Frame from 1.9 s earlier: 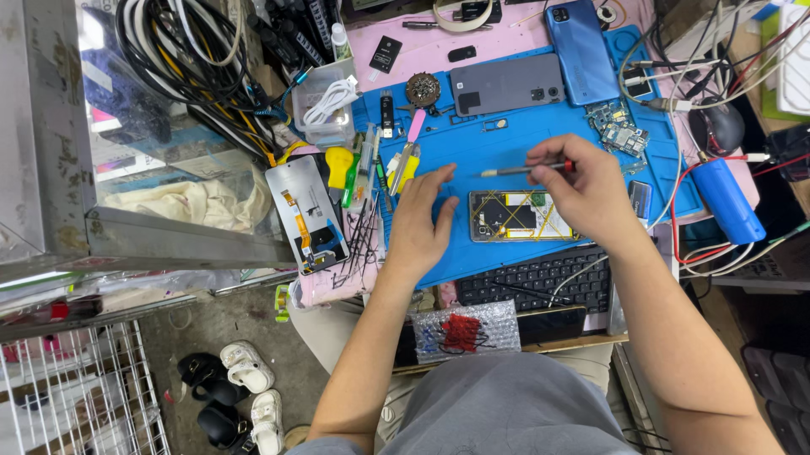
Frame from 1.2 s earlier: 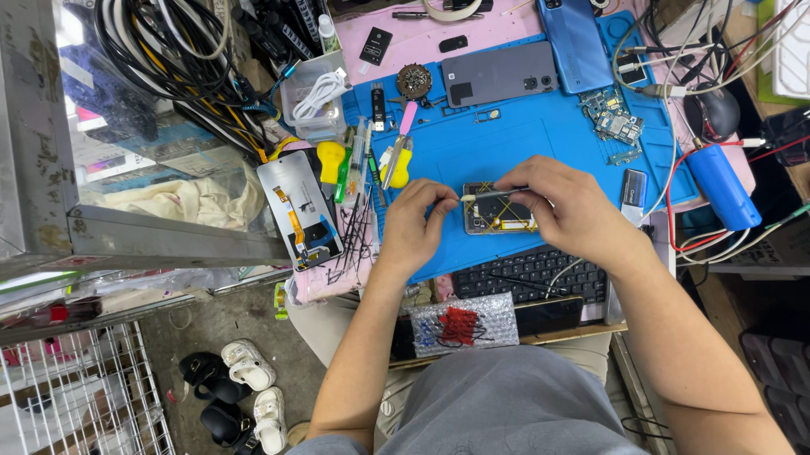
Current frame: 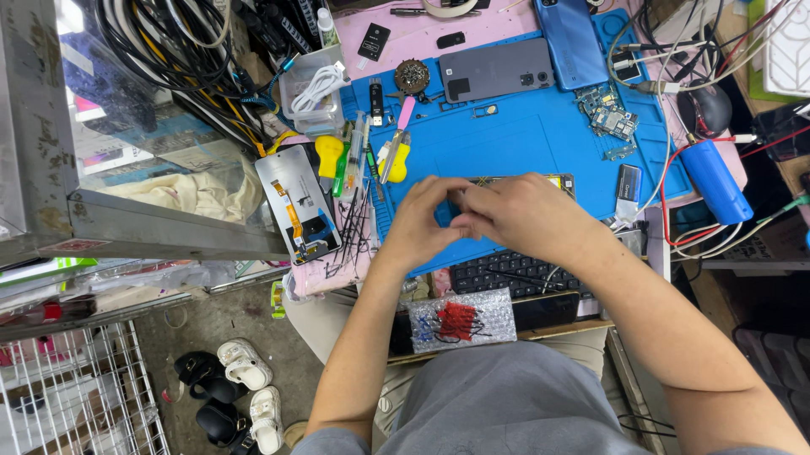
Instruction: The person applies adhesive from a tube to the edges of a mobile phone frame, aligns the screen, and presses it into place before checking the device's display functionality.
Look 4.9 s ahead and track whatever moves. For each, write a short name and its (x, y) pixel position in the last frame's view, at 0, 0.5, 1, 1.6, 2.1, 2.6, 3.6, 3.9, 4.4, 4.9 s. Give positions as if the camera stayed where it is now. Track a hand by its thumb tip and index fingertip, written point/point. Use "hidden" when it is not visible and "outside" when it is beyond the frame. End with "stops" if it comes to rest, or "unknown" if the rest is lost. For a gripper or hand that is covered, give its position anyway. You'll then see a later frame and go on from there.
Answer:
precision screwdriver with red cap: hidden hidden hidden (517, 133) (506, 154) (504, 181) (514, 187) (516, 187) (504, 191) (496, 196)
left hand: (470, 231)/(467, 185) (461, 232)/(470, 171) (472, 236)/(466, 171) (465, 225)/(462, 169) (446, 193)/(444, 162) (442, 199)/(445, 187) (436, 194)/(433, 195) (437, 191)/(433, 188) (446, 202)/(438, 179) (442, 199)/(433, 181)
right hand: (461, 228)/(473, 208) (472, 221)/(465, 197) (467, 222)/(464, 196) (515, 140)/(513, 131) (516, 161)/(511, 151) (511, 187)/(502, 178) (522, 192)/(515, 184) (524, 192)/(517, 183) (517, 199)/(511, 191) (511, 202)/(503, 195)

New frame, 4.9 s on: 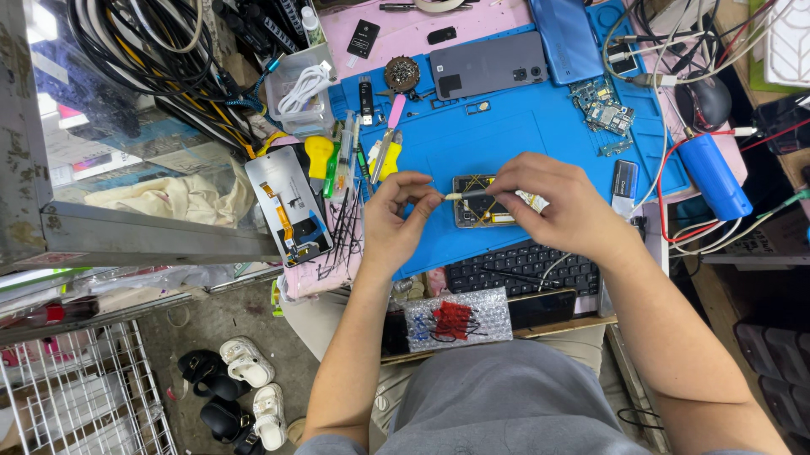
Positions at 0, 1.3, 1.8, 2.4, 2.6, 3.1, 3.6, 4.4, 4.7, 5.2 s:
precision screwdriver with red cap: (486, 193) (493, 208) (489, 206) hidden hidden hidden (528, 205) (538, 214) (534, 219) (542, 213)
left hand: (435, 198)/(426, 179) (458, 228)/(457, 198) (436, 219)/(451, 188) (465, 229)/(468, 175) (427, 203)/(443, 167) (432, 191)/(427, 193) (427, 180)/(420, 178) (479, 219)/(469, 206) stops
right hand: (501, 199)/(493, 192) (489, 215)/(496, 183) (492, 220)/(480, 187) (475, 235)/(474, 209) (466, 223)/(465, 201) (459, 222)/(464, 196) (519, 211)/(511, 188) (545, 216)/(548, 199) (541, 223)/(542, 203) (551, 215)/(549, 198)

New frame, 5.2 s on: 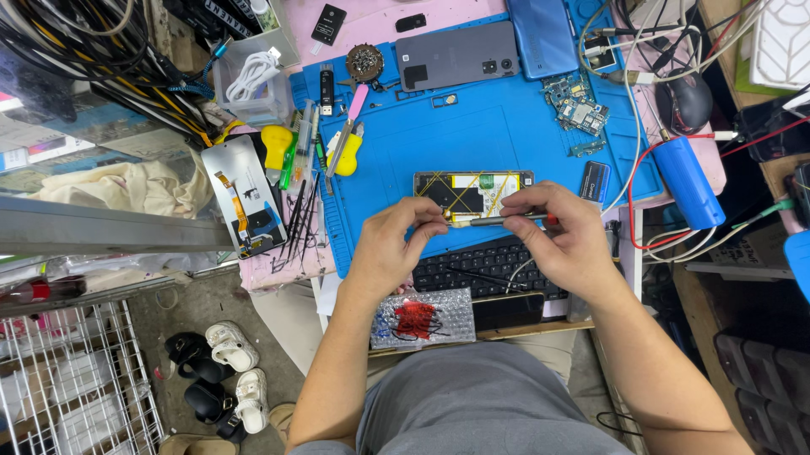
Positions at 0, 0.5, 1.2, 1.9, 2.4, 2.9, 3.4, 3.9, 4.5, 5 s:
precision screwdriver with red cap: (501, 220) (488, 216) hidden hidden hidden hidden (486, 167) (480, 182) (519, 179) (458, 173)
left hand: (440, 224)/(434, 210) (447, 235)/(453, 222) (425, 213)/(442, 182) (393, 184)/(387, 178) (392, 181)/(385, 183) (415, 202)/(416, 198) (424, 178)/(429, 177) (428, 182)/(431, 184) (426, 233)/(424, 151) (431, 232)/(438, 180)
right hand: (511, 222)/(509, 204) (489, 219)/(480, 188) (461, 207)/(448, 183) (447, 212)/(446, 189) (445, 207)/(430, 179) (446, 202)/(452, 188) (493, 169)/(497, 162) (504, 193)/(493, 187) (520, 190)/(515, 170) (456, 185)/(447, 165)

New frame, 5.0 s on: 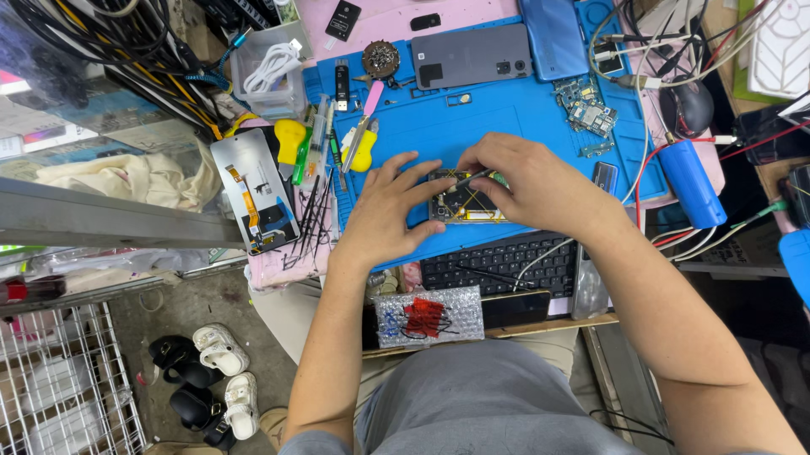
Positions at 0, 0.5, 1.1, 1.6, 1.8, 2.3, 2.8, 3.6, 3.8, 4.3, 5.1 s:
precision screwdriver with red cap: (477, 176) hidden hidden hidden hidden (565, 154) (557, 154) stops
small SIM card tray: (458, 100) (458, 100) (458, 100) (458, 100) (458, 100) (458, 100) (458, 100) (510, 129) (524, 137) (527, 194) (516, 210)
left hand: (443, 234)/(452, 182) (444, 235)/(447, 183) (443, 236)/(438, 168) (445, 236)/(436, 164) (443, 235)/(436, 171) (441, 237)/(441, 162) (481, 111)/(486, 93) (485, 109)/(488, 101) (521, 145)/(515, 139) (520, 205)/(523, 189) (510, 221)/(512, 201)
right hand: (472, 188)/(464, 167) (455, 192)/(444, 172) (439, 186)/(430, 157) (448, 183)/(423, 151) (436, 192)/(429, 169) (570, 162)/(570, 146) (569, 164)/(569, 150) (553, 199)/(554, 183) (559, 188)/(566, 162) (540, 196)/(536, 187) (525, 210)/(518, 203)

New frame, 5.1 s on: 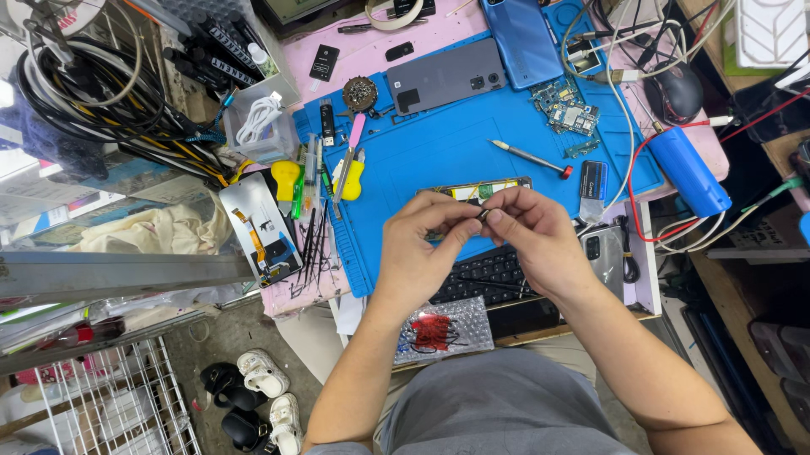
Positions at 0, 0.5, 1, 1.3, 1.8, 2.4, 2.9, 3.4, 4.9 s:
smartphone wrapped in rubber bands: (475, 203) (475, 203) (475, 203) (475, 203) (475, 203) (475, 203) (478, 213) (515, 219) (501, 270)
small SIM card tray: (482, 215) (486, 245) (470, 244) (481, 239) (481, 239) (465, 264) (393, 257) (420, 250) (448, 231)
left hand: (475, 227)/(474, 207) (466, 244)/(473, 220) (472, 249)/(458, 229) (468, 251)/(470, 234) (467, 251)/(469, 240) (449, 264)/(449, 259) (384, 261)/(379, 254) (407, 257)/(406, 250) (427, 234)/(419, 231)
right hand: (494, 213)/(487, 208) (502, 241)/(493, 244) (497, 255)/(490, 228) (497, 243)/(499, 223) (492, 243)/(481, 225) (473, 263)/(472, 236) (473, 249)/(452, 193) (540, 187)/(486, 202) (510, 279)/(475, 253)

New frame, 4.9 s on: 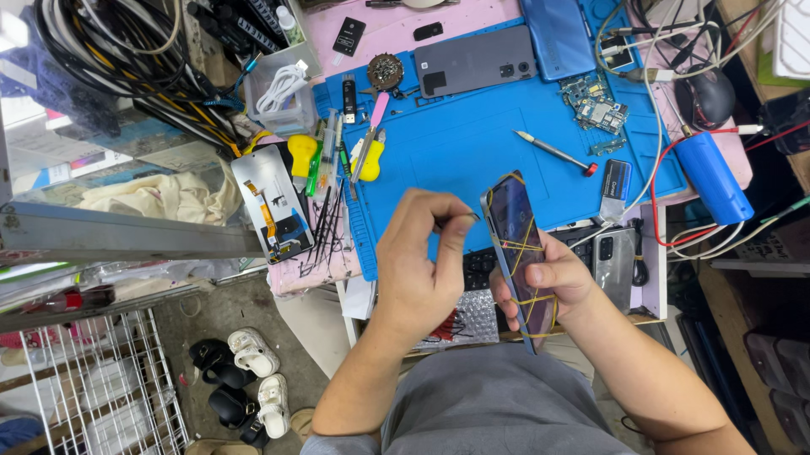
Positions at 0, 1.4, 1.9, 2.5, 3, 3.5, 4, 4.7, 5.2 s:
smartphone wrapped in rubber bands: (519, 262) (520, 233) (525, 199) (527, 206) (515, 204) (519, 203) (544, 195) (488, 224) (472, 212)
left hand: (465, 215)/(459, 211) (477, 175)/(481, 128) (512, 280)/(513, 244) (497, 268)/(503, 248) (513, 282)/(497, 253) (480, 277)/(516, 265) (522, 278)/(491, 235) (460, 234)/(417, 150) (422, 197)/(403, 150)
right hand: (537, 271)/(501, 242) (526, 231)/(494, 203) (528, 181)/(492, 179) (548, 234)/(495, 183) (534, 245)/(486, 192) (528, 258)/(486, 190) (530, 259)/(514, 178) (510, 300)/(467, 232) (538, 265)/(525, 212)

